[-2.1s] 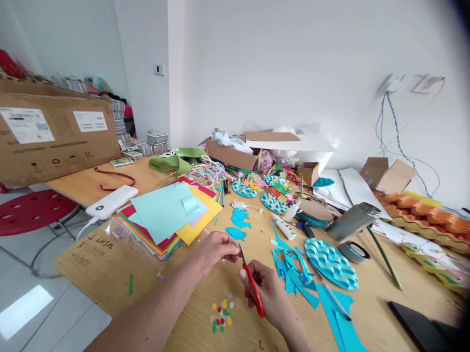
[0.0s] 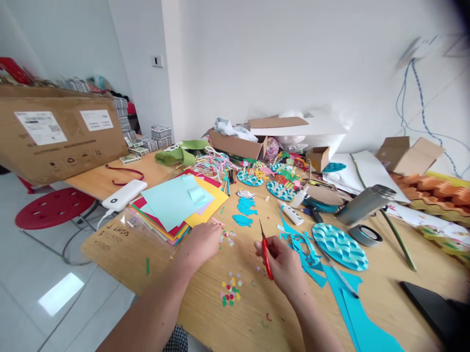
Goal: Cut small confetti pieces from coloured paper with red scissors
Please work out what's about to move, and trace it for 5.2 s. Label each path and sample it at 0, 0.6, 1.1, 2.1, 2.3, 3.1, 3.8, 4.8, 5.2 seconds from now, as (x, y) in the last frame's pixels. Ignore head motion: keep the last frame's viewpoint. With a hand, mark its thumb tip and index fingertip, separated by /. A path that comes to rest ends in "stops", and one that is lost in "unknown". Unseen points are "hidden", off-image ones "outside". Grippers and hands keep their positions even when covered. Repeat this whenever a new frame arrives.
red scissors: (265, 251) (266, 252) (266, 252) (264, 252) (265, 253) (278, 249) (270, 250) (280, 247) (279, 246)
left hand: (213, 239)/(216, 241) (222, 240)/(223, 245) (211, 239)/(215, 240) (216, 242)/(214, 246) (225, 239)/(223, 243) (261, 241)/(256, 244) (255, 247)/(253, 249) (227, 285)/(232, 293) (214, 254)/(220, 259)
right hand: (256, 243)/(260, 251) (256, 243)/(262, 252) (255, 243)/(261, 252) (254, 245)/(260, 253) (253, 245)/(261, 252) (261, 243)/(267, 241) (256, 245)/(264, 244) (263, 241)/(270, 240) (263, 241)/(269, 240)

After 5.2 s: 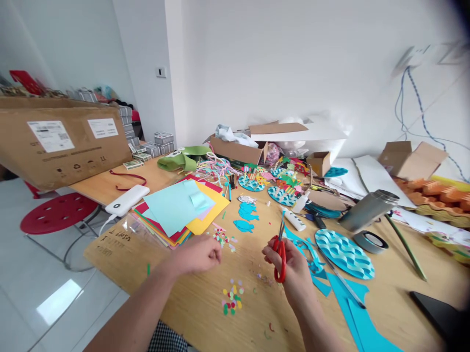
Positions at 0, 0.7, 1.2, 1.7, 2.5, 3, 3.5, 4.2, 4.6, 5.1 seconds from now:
left hand: (215, 260)/(221, 265) (214, 249)/(217, 251) (223, 236)/(224, 240) (225, 237)/(225, 240) (233, 247)/(231, 248) (232, 242)/(230, 245) (229, 288)/(230, 291) (226, 298)/(228, 307) (221, 290)/(228, 293) (220, 283)/(228, 285)

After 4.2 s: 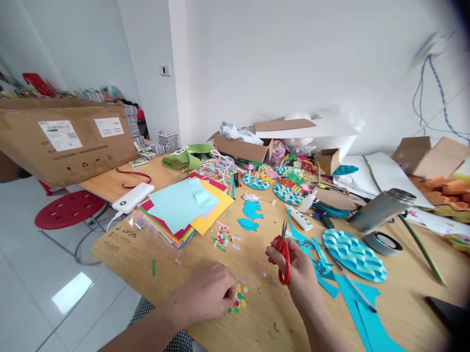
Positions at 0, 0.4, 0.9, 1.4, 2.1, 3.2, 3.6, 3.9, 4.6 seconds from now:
red scissors: (283, 253) (284, 255) (283, 255) (284, 252) (289, 251) (287, 250) (286, 250) (270, 258) (271, 258)
left hand: (229, 297)/(232, 306) (225, 289)/(232, 292) (224, 282)/(232, 284) (231, 298)/(240, 308) (219, 242)/(221, 248) (228, 244)/(227, 246) (240, 278)/(236, 278) (249, 256)/(243, 258) (251, 258)/(249, 259)
right hand: (267, 246)/(273, 247) (267, 247)/(274, 246) (267, 246)/(272, 246) (268, 245)/(274, 245) (273, 243)/(279, 244) (272, 242)/(278, 244) (272, 243)/(277, 245) (254, 256)/(260, 253) (258, 259)/(263, 253)

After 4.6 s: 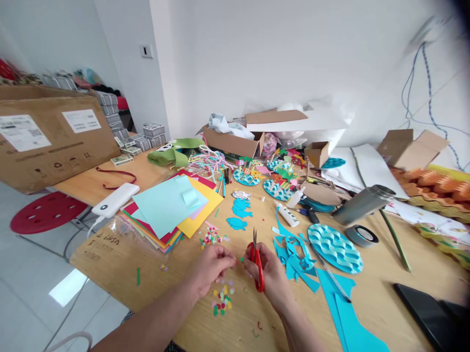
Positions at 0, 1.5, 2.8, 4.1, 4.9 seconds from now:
left hand: (237, 262)/(235, 262) (200, 241)/(207, 243) (197, 242)/(204, 248) (196, 246)/(206, 245) (197, 259)/(213, 259)
right hand: (243, 262)/(249, 256) (251, 258)/(251, 258) (251, 256)/(253, 256) stops

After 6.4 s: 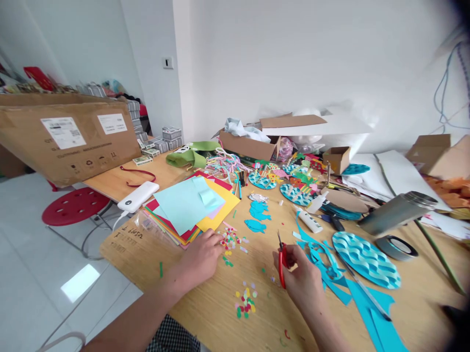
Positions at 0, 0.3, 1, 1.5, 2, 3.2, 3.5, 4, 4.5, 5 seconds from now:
red scissors: (282, 259) (288, 258) (289, 259) (266, 261) (254, 254) stops
large light blue paper sheet: (186, 203) (186, 203) (186, 203) (186, 203) (187, 203) (184, 194) (179, 190) (181, 187) (178, 182) (183, 176)
right hand: (277, 254)/(280, 256) (281, 251)/(287, 253) (280, 249)/(287, 251) (265, 256)/(266, 256) (256, 250)/(260, 257) (211, 209)/(211, 201) (208, 201)/(205, 184) (200, 188)/(193, 180) (196, 180)/(197, 177) (186, 205)/(190, 199)

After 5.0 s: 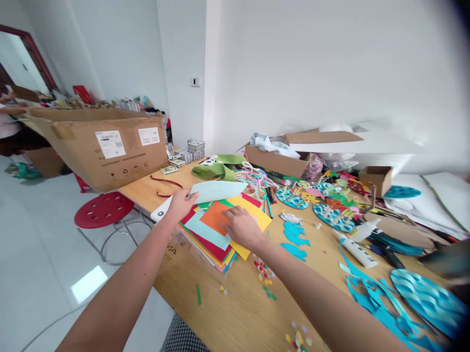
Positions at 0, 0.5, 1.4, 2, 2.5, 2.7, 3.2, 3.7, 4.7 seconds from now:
red scissors: (306, 290) (306, 290) (306, 290) (306, 290) (312, 296) (308, 296) (351, 285) (409, 319) (428, 325)
orange paper square: (216, 217) (217, 216) (314, 235) (347, 270) (366, 271) (358, 270) (338, 269) (364, 320) (376, 287)
large light blue paper sheet: (217, 191) (218, 191) (218, 218) stops
left hand: (200, 194)/(198, 199) (202, 194)/(200, 199) (213, 254)/(220, 228) (279, 233)/(280, 231) (292, 239)/(293, 235) (290, 240)/(292, 235) (279, 236)/(281, 233) (304, 268)/(309, 271) (329, 283)/(323, 262)
right hand: (223, 222)/(225, 215) (223, 230)/(222, 233) (323, 240)/(317, 241) (331, 299)/(323, 274) (317, 293)/(311, 289) (317, 291)/(310, 292) (354, 292)/(341, 285) (373, 303)/(374, 304) (393, 298)/(391, 303)

